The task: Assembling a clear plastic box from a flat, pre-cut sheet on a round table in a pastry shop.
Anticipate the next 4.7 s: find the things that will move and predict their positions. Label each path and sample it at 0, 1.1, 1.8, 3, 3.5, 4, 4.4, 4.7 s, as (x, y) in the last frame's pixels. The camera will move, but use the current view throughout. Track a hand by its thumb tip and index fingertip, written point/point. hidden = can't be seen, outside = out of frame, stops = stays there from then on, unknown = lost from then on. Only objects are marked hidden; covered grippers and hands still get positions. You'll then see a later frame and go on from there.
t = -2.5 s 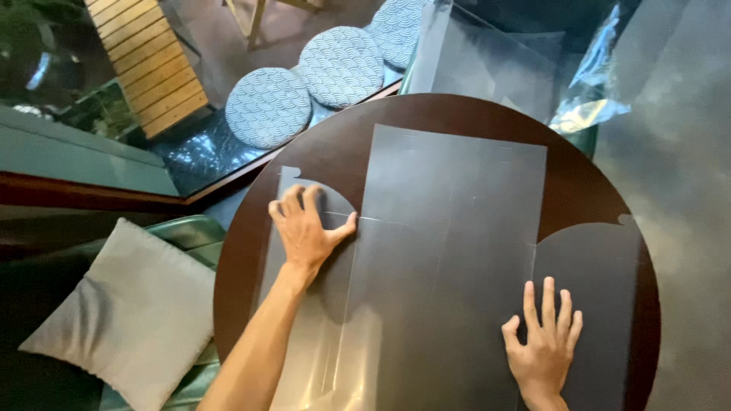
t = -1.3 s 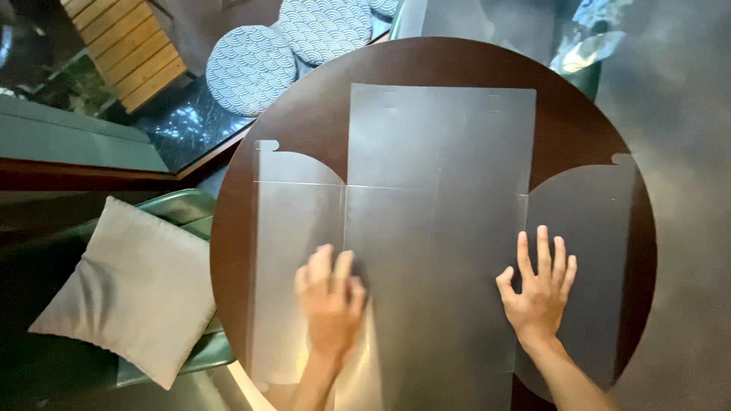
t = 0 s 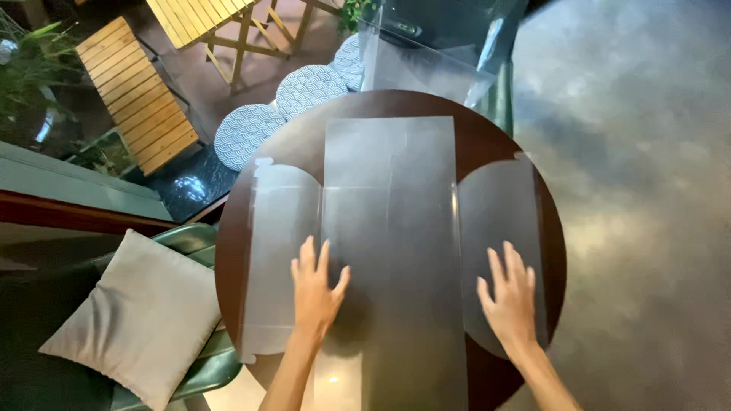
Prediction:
clear pre-cut plastic box sheet: (391, 260) (385, 254) (385, 256) (381, 255) stops
left hand: (345, 269)/(327, 243) (491, 347)/(492, 337) (476, 324)/(486, 326) (491, 317)/(490, 265) (488, 333)/(491, 266) (514, 331)/(491, 266) (514, 329)/(490, 264) (512, 321)/(494, 265)
right hand: (481, 280)/(490, 251) (547, 354)/(539, 340) (540, 322)/(537, 329) (507, 320)/(550, 333) (534, 322)/(544, 323) (517, 315)/(537, 323) (532, 316)/(538, 324) (534, 317)/(572, 306)

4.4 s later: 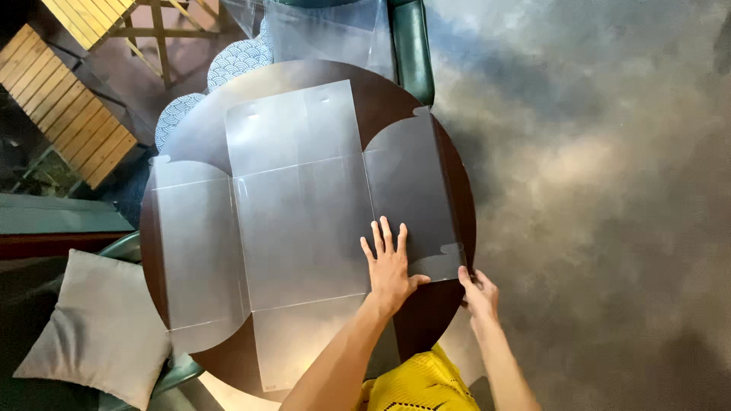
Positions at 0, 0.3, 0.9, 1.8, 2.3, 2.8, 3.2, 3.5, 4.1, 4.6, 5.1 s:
left hand: (429, 282)/(402, 225) (427, 275)/(403, 226) (408, 257)/(403, 223) (401, 252)/(402, 220) (387, 168)/(383, 139) (389, 169)/(383, 139) (387, 170)/(382, 138) (391, 171)/(389, 150) (390, 172)/(386, 157) stops
right hand: (457, 265)/(470, 270) (457, 266)/(490, 250) (404, 157)/(382, 128) (392, 169)/(378, 149) (392, 173)/(380, 149) (428, 165)/(426, 140) (414, 156)/(420, 139) (319, 122)/(313, 78) (300, 124)/(297, 88) (285, 121)/(292, 92) (277, 119)/(288, 108)

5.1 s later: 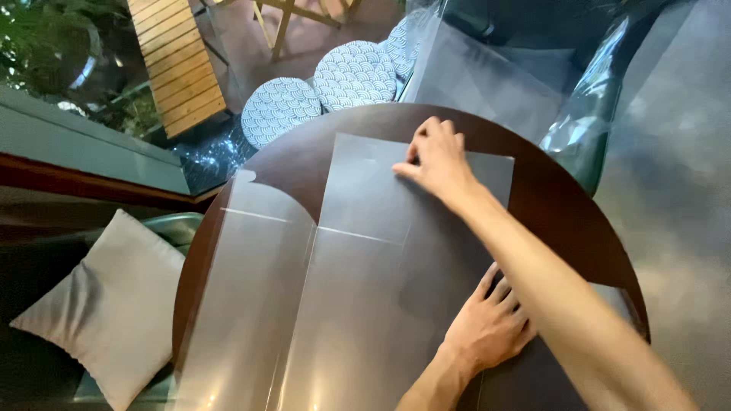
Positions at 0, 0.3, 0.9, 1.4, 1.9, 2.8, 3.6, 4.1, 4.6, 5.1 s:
clear pre-cut plastic box sheet: (386, 340) (390, 333) (390, 335) (392, 333) (390, 343) (380, 408) (391, 387) (392, 377) (391, 374) (394, 369)
left hand: (539, 319)/(536, 295) (536, 317)/(543, 283) (535, 315)/(547, 280) (534, 318)/(546, 280) (532, 308)/(536, 278) outside (350, 305)/(338, 270) (357, 300)/(343, 266) (394, 315)/(391, 276) (393, 313)/(390, 273)
right hand: (393, 171)/(413, 163) (434, 164)/(446, 142) (464, 151)/(476, 157) (448, 159)/(476, 154) (363, 235)/(376, 230) (347, 362)/(330, 316) (420, 296)/(427, 256) (418, 291)/(429, 249) (418, 289)/(428, 250) (410, 219)/(420, 187)

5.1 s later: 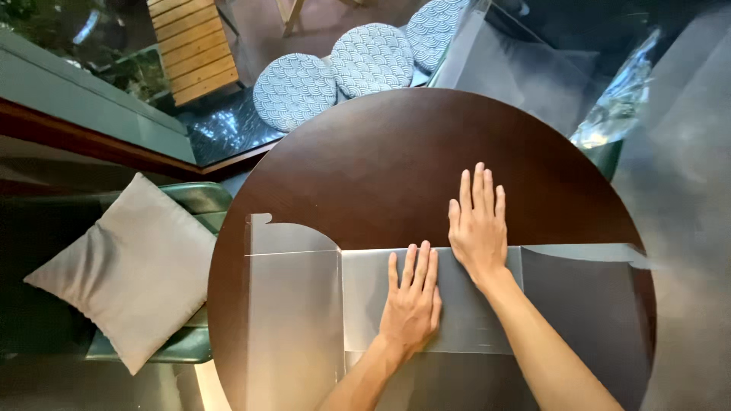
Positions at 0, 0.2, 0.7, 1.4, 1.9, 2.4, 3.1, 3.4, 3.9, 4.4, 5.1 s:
clear pre-cut plastic box sheet: (434, 338) (431, 336) (430, 338) (434, 335) (433, 340) (429, 339) (430, 339) (429, 338) (419, 339) stops
left hand: (433, 288)/(434, 251) (440, 271)/(435, 245) (409, 197)/(420, 177) (376, 235)/(378, 215) (387, 250)/(379, 215) (372, 231)/(367, 211) (316, 257)/(314, 230) (311, 268)/(318, 260) (302, 279)/(311, 258) (307, 285)/(311, 257) (275, 285)/(268, 253)
right hand: (453, 202)/(465, 172) (454, 204)/(464, 172) (463, 203)/(465, 175) (463, 210)/(446, 187) (487, 210)/(467, 195) (371, 285)/(369, 250) (373, 285)/(368, 250) (373, 287)/(369, 250) (374, 287)/(369, 250) (347, 292)/(334, 254) (322, 286)/(306, 257)

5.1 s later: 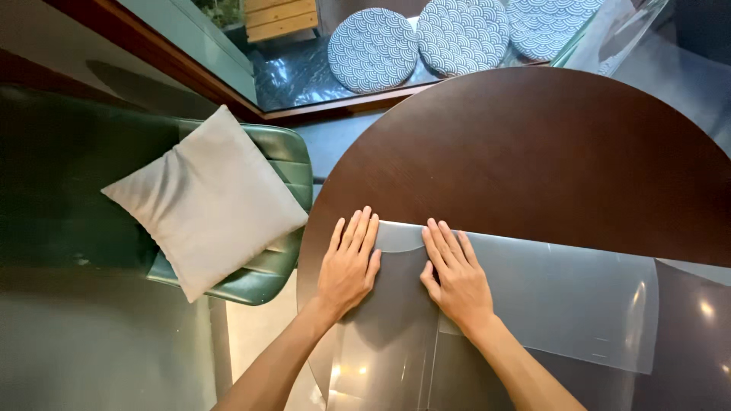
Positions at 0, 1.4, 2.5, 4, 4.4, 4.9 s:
clear pre-cut plastic box sheet: (541, 340) (533, 294) (531, 295) (536, 287) stops
left hand: (379, 250)/(378, 216) (343, 361)/(356, 348) (357, 315)/(356, 313) (381, 337)/(300, 304) (376, 339)/(297, 299) (358, 325)/(304, 294)
right hand: (430, 261)/(422, 228) (397, 369)/(404, 353) (397, 349)/(409, 337) (401, 346)/(419, 328) (397, 349)/(417, 331) (388, 344)/(413, 331)

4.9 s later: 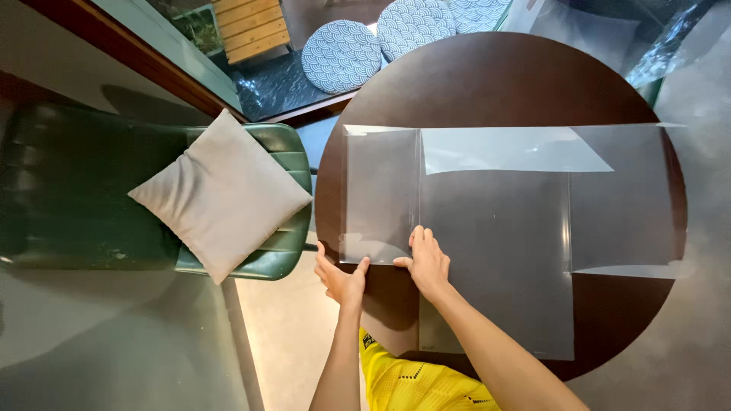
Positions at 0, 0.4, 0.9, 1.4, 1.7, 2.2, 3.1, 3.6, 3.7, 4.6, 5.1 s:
clear pre-cut plastic box sheet: (496, 198) (495, 198) (495, 200) (489, 203) (485, 203) (497, 214) (521, 217) (551, 223) (545, 224) (539, 225) (522, 251)
left hand: (368, 260)/(321, 243) (353, 255)/(322, 249) (360, 250)/(321, 250) (367, 252)/(318, 252) (415, 309)/(400, 304) (419, 322)/(419, 322) (447, 271)/(470, 252) (510, 246)/(480, 220) (513, 253)/(477, 230) (490, 241)/(483, 246) (487, 253)/(481, 271)
right hand: (395, 263)/(412, 248) (393, 263)/(410, 248) (391, 260)/(411, 233) (536, 303)/(539, 292) (550, 348)/(546, 343) (544, 368)/(566, 339) (537, 280)/(545, 305) (566, 272)/(553, 289) (560, 281)/(546, 288) (510, 310)/(515, 261) (516, 352)/(504, 358)

